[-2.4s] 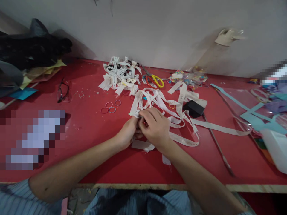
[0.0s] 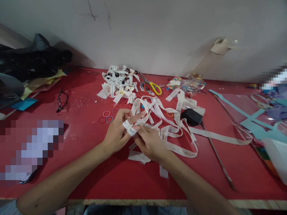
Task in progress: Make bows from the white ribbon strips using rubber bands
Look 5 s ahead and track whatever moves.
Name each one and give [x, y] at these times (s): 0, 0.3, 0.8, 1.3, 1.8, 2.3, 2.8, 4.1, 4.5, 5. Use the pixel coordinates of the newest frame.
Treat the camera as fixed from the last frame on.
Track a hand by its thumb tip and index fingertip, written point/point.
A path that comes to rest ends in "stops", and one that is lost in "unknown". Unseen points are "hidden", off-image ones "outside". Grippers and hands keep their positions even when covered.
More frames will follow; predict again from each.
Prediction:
white printed ribbon strip: [130, 128] [128, 124] [132, 125] [128, 124] [127, 121] [126, 121] [125, 117] [132, 125] stops
left hand: [137, 126]/[145, 114] [133, 121]/[138, 104] [138, 123]/[144, 105] [135, 118]/[144, 112] [133, 116]/[136, 104] [136, 116]/[138, 103] unknown
right hand: [135, 133]/[133, 135] [130, 140]/[132, 146] [135, 135]/[134, 136] [133, 135]/[131, 135] [136, 132]/[136, 137] [137, 131]/[138, 137] [136, 131]/[139, 138] [137, 131]/[135, 129] [137, 131]/[133, 132] [136, 130]/[133, 131]

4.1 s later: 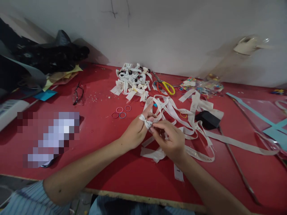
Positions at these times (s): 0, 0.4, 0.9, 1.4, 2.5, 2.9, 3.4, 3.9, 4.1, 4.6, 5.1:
left hand: [153, 118]/[158, 105] [151, 117]/[157, 108] [150, 116]/[156, 110] [155, 117]/[161, 113] [157, 125]/[167, 120] [155, 121]/[162, 115] [155, 121]/[160, 109] [154, 127]/[164, 108] [151, 127]/[163, 108] [152, 127]/[163, 111] [153, 126]/[165, 118]
right hand: [153, 129]/[151, 127] [152, 129]/[149, 129] [151, 128]/[148, 128] [154, 127]/[154, 130] [155, 131]/[156, 135] [154, 130]/[154, 134] [157, 129]/[157, 132] [156, 125]/[155, 123] [152, 125]/[152, 125] stops

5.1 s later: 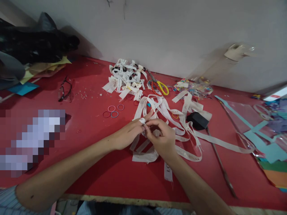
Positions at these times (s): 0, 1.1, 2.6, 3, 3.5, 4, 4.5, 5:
white printed ribbon strip: [143, 122] [143, 122] [145, 124] [146, 127] [146, 123] [146, 122] [152, 123] [144, 124]
left hand: [146, 126]/[158, 119] [147, 121]/[156, 108] [148, 118]/[158, 113] [150, 122]/[157, 112] [145, 117]/[158, 114] [148, 120]/[159, 116] [147, 122]/[150, 120] [149, 131]/[149, 125]
right hand: [148, 127]/[147, 126] [146, 124]/[146, 124] [146, 124]/[147, 126] [145, 124]/[147, 127] [147, 125]/[147, 127] [148, 125]/[149, 126] [152, 119]/[153, 122] [146, 125]/[149, 123]

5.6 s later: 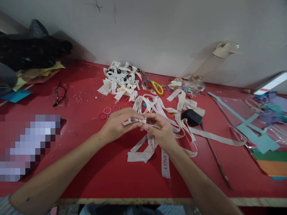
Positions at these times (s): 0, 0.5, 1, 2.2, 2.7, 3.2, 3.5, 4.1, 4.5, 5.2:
right hand: [143, 126]/[143, 116] [146, 119]/[146, 120] [142, 123]/[137, 121] [145, 120]/[143, 121] [146, 121]/[145, 124] [145, 120]/[144, 119] [145, 121]/[144, 120] [144, 121]/[144, 119] [144, 119]/[144, 119] [143, 122]/[139, 123]

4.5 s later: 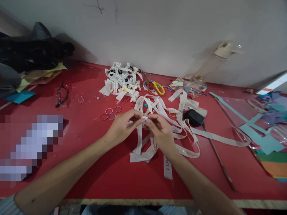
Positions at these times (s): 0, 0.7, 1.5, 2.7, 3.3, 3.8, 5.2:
left hand: [143, 120]/[142, 120] [142, 121]/[143, 119] [139, 117]/[137, 119] [139, 117]/[139, 115] [143, 121]/[139, 119] [143, 121]/[143, 117] [143, 125]/[145, 125]
right hand: [146, 119]/[146, 119] [144, 122]/[140, 123] [143, 124]/[138, 121] [142, 128]/[137, 117] [146, 122]/[146, 123] [143, 125]/[144, 121] [148, 121]/[147, 124]

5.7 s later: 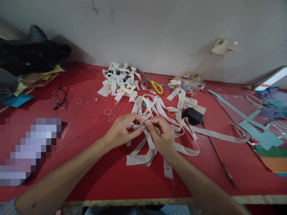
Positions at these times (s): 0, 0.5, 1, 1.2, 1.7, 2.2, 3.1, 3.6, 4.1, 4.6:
left hand: [143, 126]/[142, 126] [143, 122]/[141, 120] [142, 121]/[140, 119] [141, 122]/[141, 120] [144, 124]/[142, 123] [142, 124]/[143, 121] [142, 125]/[143, 124] [142, 124]/[144, 125] [143, 125]/[146, 121] [143, 119]/[140, 119]
right hand: [146, 122]/[146, 125] [147, 119]/[147, 124] [146, 121]/[147, 118] [147, 120]/[148, 120] [150, 120]/[150, 120] [146, 120]/[146, 119] [146, 122]/[145, 119] [146, 121]/[144, 120] [146, 120]/[145, 120] [146, 118]/[146, 118]

